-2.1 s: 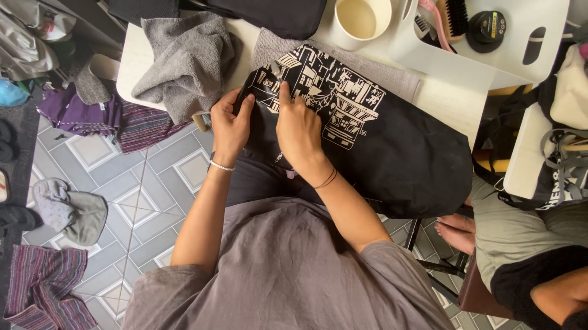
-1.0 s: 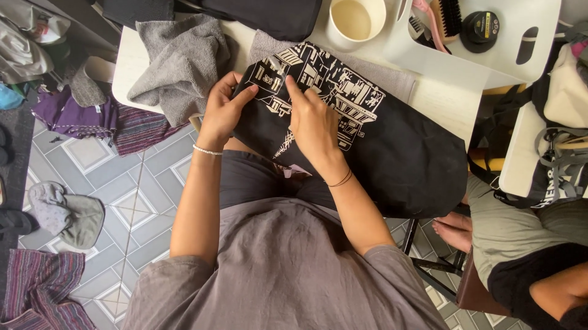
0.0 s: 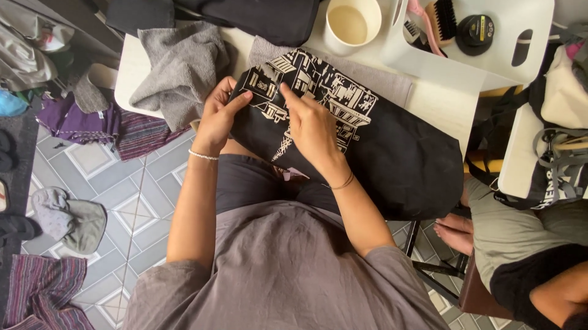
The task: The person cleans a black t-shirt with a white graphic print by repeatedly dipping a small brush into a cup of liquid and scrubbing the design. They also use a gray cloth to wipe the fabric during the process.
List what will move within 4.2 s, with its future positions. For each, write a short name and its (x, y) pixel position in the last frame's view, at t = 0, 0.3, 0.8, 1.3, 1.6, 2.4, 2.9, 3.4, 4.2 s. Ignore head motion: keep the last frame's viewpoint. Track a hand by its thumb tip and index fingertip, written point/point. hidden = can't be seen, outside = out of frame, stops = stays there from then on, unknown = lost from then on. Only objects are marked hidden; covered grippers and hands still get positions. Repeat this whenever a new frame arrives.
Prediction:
black t-shirt with white print: (352, 135) (353, 136) (352, 140) (352, 138) (353, 143) (353, 143) (358, 145) stops
right hand: (295, 103)/(282, 85) (287, 108)/(271, 89) (288, 111)/(276, 93) (290, 109)/(277, 91) (297, 108)/(284, 90) (294, 107)/(284, 91) (298, 109)/(287, 91) (295, 114)/(283, 96) (294, 111)/(281, 95)

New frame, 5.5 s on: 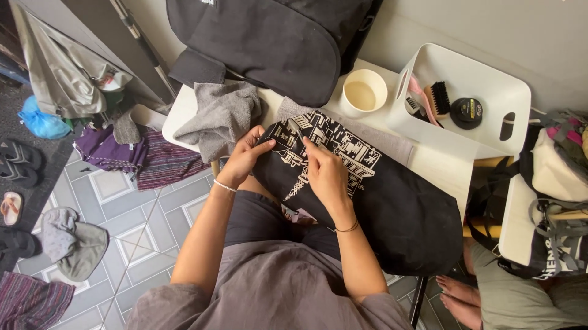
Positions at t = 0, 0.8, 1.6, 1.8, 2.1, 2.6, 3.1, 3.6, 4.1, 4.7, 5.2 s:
small toothbrush-like brush: (303, 138) (295, 146) (294, 145) (300, 140) (294, 145) (298, 145) (301, 153) (307, 143) (314, 133) (311, 137) (314, 159)
left hand: (276, 140)/(268, 143) (276, 138)/(268, 142) (276, 139)/(268, 142) (276, 138)/(268, 142) (276, 140)/(268, 143) (276, 140)/(268, 144) (275, 140)/(268, 142) (274, 139)/(267, 142) (272, 130)/(267, 138) stops
right hand: (313, 152)/(304, 138) (304, 161)/(294, 147) (304, 161)/(294, 147) (310, 156)/(301, 142) (304, 162)/(294, 147) (307, 162)/(298, 147) (311, 170)/(302, 155) (316, 158)/(307, 143) (322, 146)/(315, 132) (320, 152)/(312, 136) (323, 174)/(312, 161)

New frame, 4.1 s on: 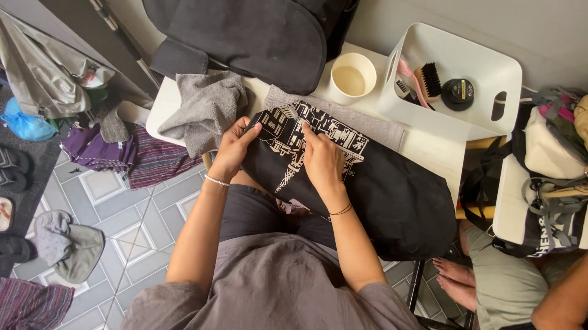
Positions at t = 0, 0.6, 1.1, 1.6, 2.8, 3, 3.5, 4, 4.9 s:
small toothbrush-like brush: (303, 125) (300, 129) (304, 152) (311, 157) (353, 83) (355, 87) (353, 89) (349, 92) (297, 132)
left hand: (260, 123)/(255, 132) (256, 122)/(253, 131) (256, 125)/(254, 132) (255, 127)/(254, 133) (249, 131)/(255, 137) (250, 131)/(256, 135) (251, 131)/(257, 136) (250, 132)/(256, 136) (246, 135)/(257, 133)
right hand: (311, 138)/(304, 123) (309, 144)/(301, 128) (313, 166)/(302, 153) (322, 170)/(309, 158) (359, 90)/(350, 83) (362, 91)/(355, 87) (362, 92)/(356, 89) (357, 96)/(349, 94) (311, 144)/(300, 133)

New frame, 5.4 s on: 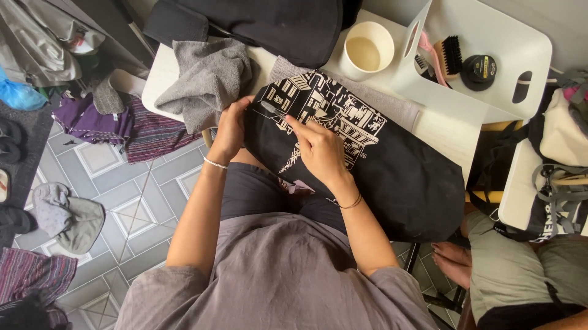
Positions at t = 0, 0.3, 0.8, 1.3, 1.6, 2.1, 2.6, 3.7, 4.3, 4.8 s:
small toothbrush-like brush: (285, 116) (293, 117) (297, 116) (300, 121) (302, 119) (283, 113) (283, 113) (289, 136) (308, 128) (316, 132)
left hand: (245, 102)/(263, 96) (251, 102)/(263, 96) (250, 103)/(260, 97) (249, 103)/(258, 97) (247, 103)/(256, 97) (233, 96)/(261, 99) (231, 96)/(260, 99) (242, 94)/(262, 94) (254, 102)/(261, 94) (252, 101)/(261, 93)
right hand: (300, 130)/(286, 118) (306, 131)/(295, 119) (311, 131)/(300, 117) (313, 134)/(302, 122) (313, 133)/(302, 120) (299, 126)/(282, 113) (299, 126)/(282, 113) (307, 146)/(288, 137) (323, 140)/(307, 130) (330, 145)/(317, 134)

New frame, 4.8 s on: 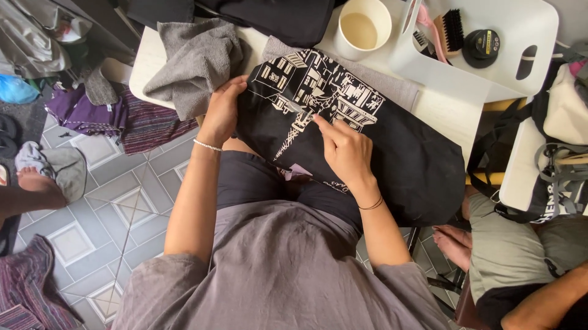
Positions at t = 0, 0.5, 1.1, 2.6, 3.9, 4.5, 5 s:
small toothbrush-like brush: (311, 116) (319, 123) (317, 130) (316, 107) (311, 117) (298, 101) (293, 104)
right hand: (327, 129)/(312, 118) (331, 136)/(317, 124) (330, 142)/(316, 131) (324, 123)/(314, 109) (321, 136)/(311, 119) (310, 117)/(298, 101) (305, 117)/(295, 102)

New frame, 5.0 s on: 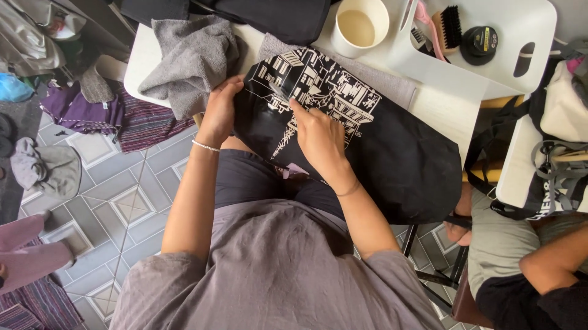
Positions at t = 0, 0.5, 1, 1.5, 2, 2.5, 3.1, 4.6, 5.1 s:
small toothbrush-like brush: (290, 101) (291, 87) (375, 118) (375, 114) (370, 123) stops
crumpled gray cloth: (190, 61) (190, 61) (190, 61) (190, 61) (190, 61) (208, 41) (273, 78) (301, 98) (299, 100)
left hand: (245, 83)/(252, 74) (246, 82)/(252, 73) (245, 81)/(252, 72) (245, 86)/(254, 79) (236, 89)/(249, 82) (233, 92)/(245, 97) (226, 77)/(252, 78) (250, 83)/(263, 79) (251, 80)/(255, 75)
right hand: (302, 114)/(292, 99) (300, 107)/(294, 86) (384, 126)/(376, 121) (372, 115)/(378, 105) (177, 83)/(178, 32) (249, 57)/(215, 9) (276, 92)/(269, 73) (297, 104)/(298, 82) (294, 99)/(289, 86)

